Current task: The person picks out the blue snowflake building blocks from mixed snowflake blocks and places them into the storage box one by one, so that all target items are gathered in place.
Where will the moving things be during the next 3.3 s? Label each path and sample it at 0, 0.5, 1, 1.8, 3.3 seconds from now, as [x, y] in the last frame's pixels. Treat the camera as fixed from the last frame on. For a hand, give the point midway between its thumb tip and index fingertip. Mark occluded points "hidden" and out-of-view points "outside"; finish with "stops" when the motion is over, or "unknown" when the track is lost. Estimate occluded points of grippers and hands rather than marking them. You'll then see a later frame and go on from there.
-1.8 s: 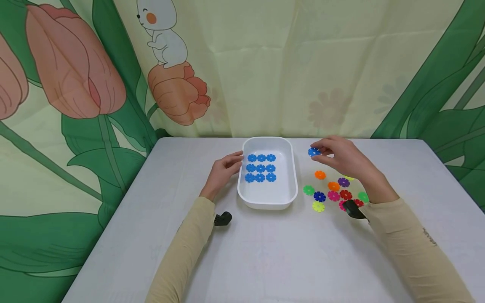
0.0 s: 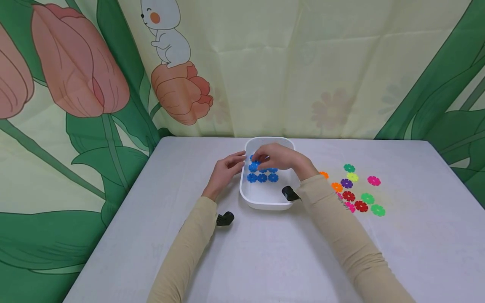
blue snowflake block: [255, 164] [252, 177] [251, 184] stops
right hand: [257, 165] [255, 178] [254, 185] stops

